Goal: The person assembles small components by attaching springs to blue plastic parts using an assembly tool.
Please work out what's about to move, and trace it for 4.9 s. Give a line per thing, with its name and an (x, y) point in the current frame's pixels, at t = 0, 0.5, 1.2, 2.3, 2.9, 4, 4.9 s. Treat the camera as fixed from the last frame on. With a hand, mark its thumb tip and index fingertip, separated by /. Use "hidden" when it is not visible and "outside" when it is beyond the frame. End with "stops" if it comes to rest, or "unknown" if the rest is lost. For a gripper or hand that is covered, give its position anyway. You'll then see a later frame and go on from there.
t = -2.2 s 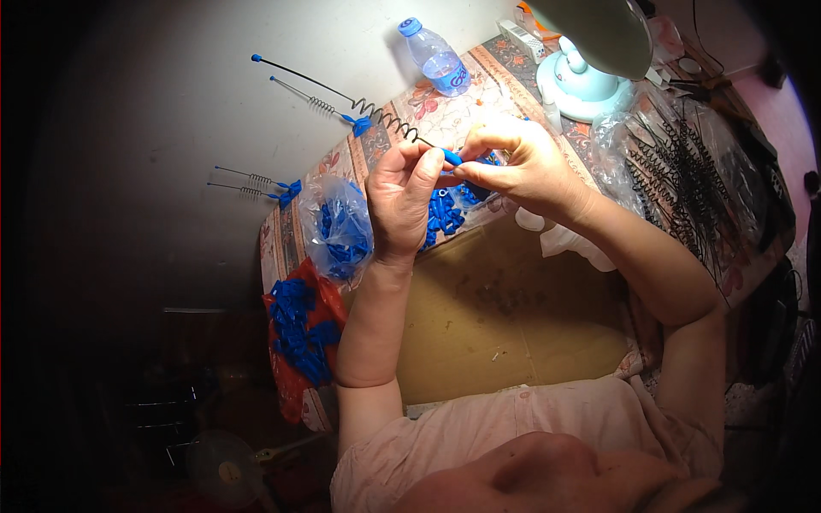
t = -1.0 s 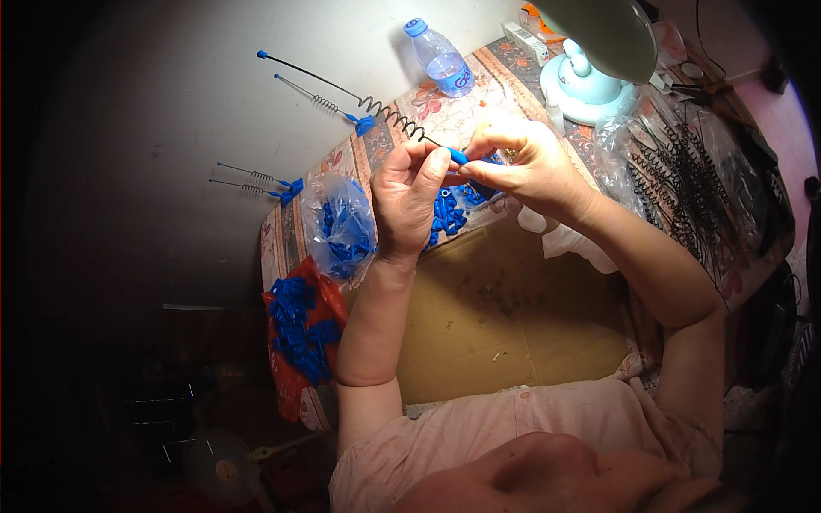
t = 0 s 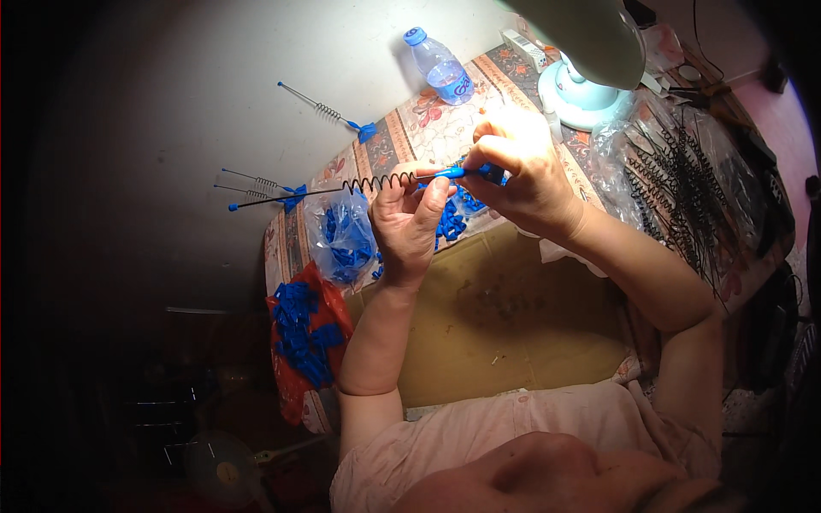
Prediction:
black spring antenna with blue base and tip: (380, 183) (383, 210) (379, 225) (376, 240) (423, 253) (419, 259) (421, 265)
pale pink cloth: hidden hidden hidden (648, 261) (648, 261) (571, 322) (463, 305)
left hand: (437, 181)/(435, 165) (447, 198)/(437, 182) (441, 207)/(434, 194) (429, 246)/(424, 231) (444, 274)/(438, 270) stops
right hand: (468, 180)/(482, 174) (471, 188)/(484, 183) (466, 198)/(478, 193) (455, 252)/(463, 229) (569, 252)/(570, 238) (594, 318)/(602, 311) (457, 281)/(462, 285)

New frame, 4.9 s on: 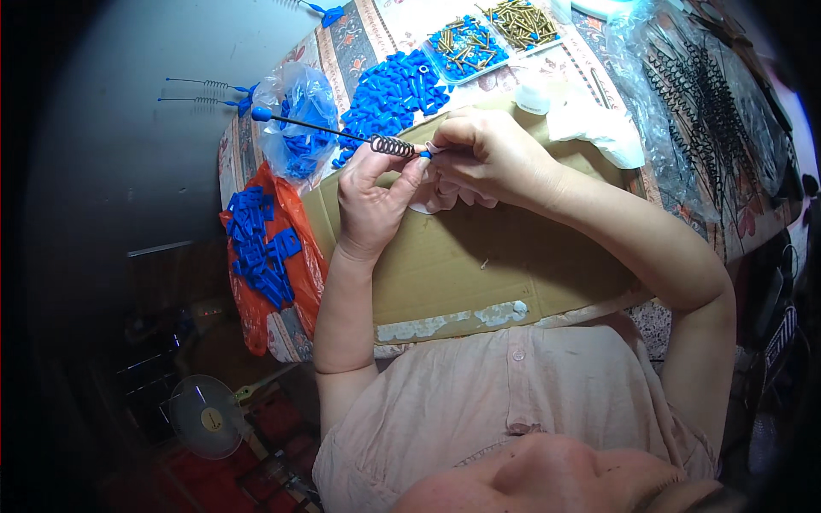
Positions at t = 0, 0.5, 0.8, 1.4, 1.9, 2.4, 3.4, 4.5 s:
black spring antenna with blue base and tip: (391, 146) (391, 147) (390, 146) (387, 149) (401, 149) (397, 143) (330, 115) (376, 89)
pale pink cloth: (446, 191) (441, 191) (439, 192) (449, 187) (459, 192) (485, 269) (499, 220) (496, 176)
left hand: (418, 160)/(415, 151) (418, 162)/(412, 155) (415, 161)/(413, 151) (420, 161)/(417, 151) (357, 158)/(358, 135) (421, 236)/(430, 200) (418, 145)/(417, 134) (446, 168)/(455, 157)
right hand: (438, 161)/(445, 167) (453, 179)/(450, 164) (458, 186)/(449, 169) (482, 185)/(473, 161) (477, 179)/(485, 170) (464, 256)/(459, 226) (480, 204)/(494, 179) (461, 155)/(458, 151)

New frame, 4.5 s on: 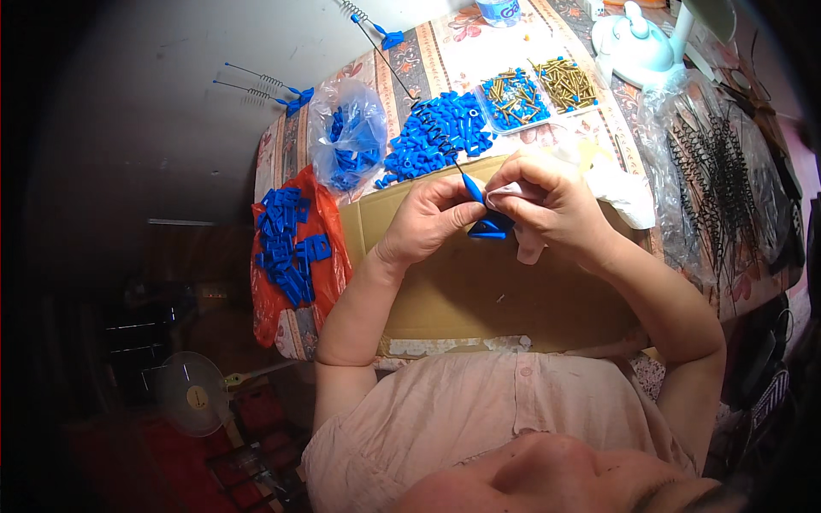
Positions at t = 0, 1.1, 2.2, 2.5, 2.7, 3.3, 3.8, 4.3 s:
black spring antenna with blue base and tip: (434, 130) (447, 143) (428, 177) (437, 177) (435, 176) (437, 175) (442, 172) (441, 170)
pale pink cloth: (523, 224) (535, 237) (514, 275) stops
left hand: (481, 210)/(491, 201) (488, 228)/(495, 219) (461, 196)/(457, 188) (460, 199)/(448, 189) (455, 199)/(438, 189) (457, 193)/(449, 187) stops
right hand: (497, 201)/(495, 197) (499, 203)/(502, 212) (500, 285)/(504, 256) (493, 243)/(506, 231) (497, 223)/(499, 212) (497, 210)/(493, 193) (484, 205)/(474, 182) (447, 192)/(444, 168)

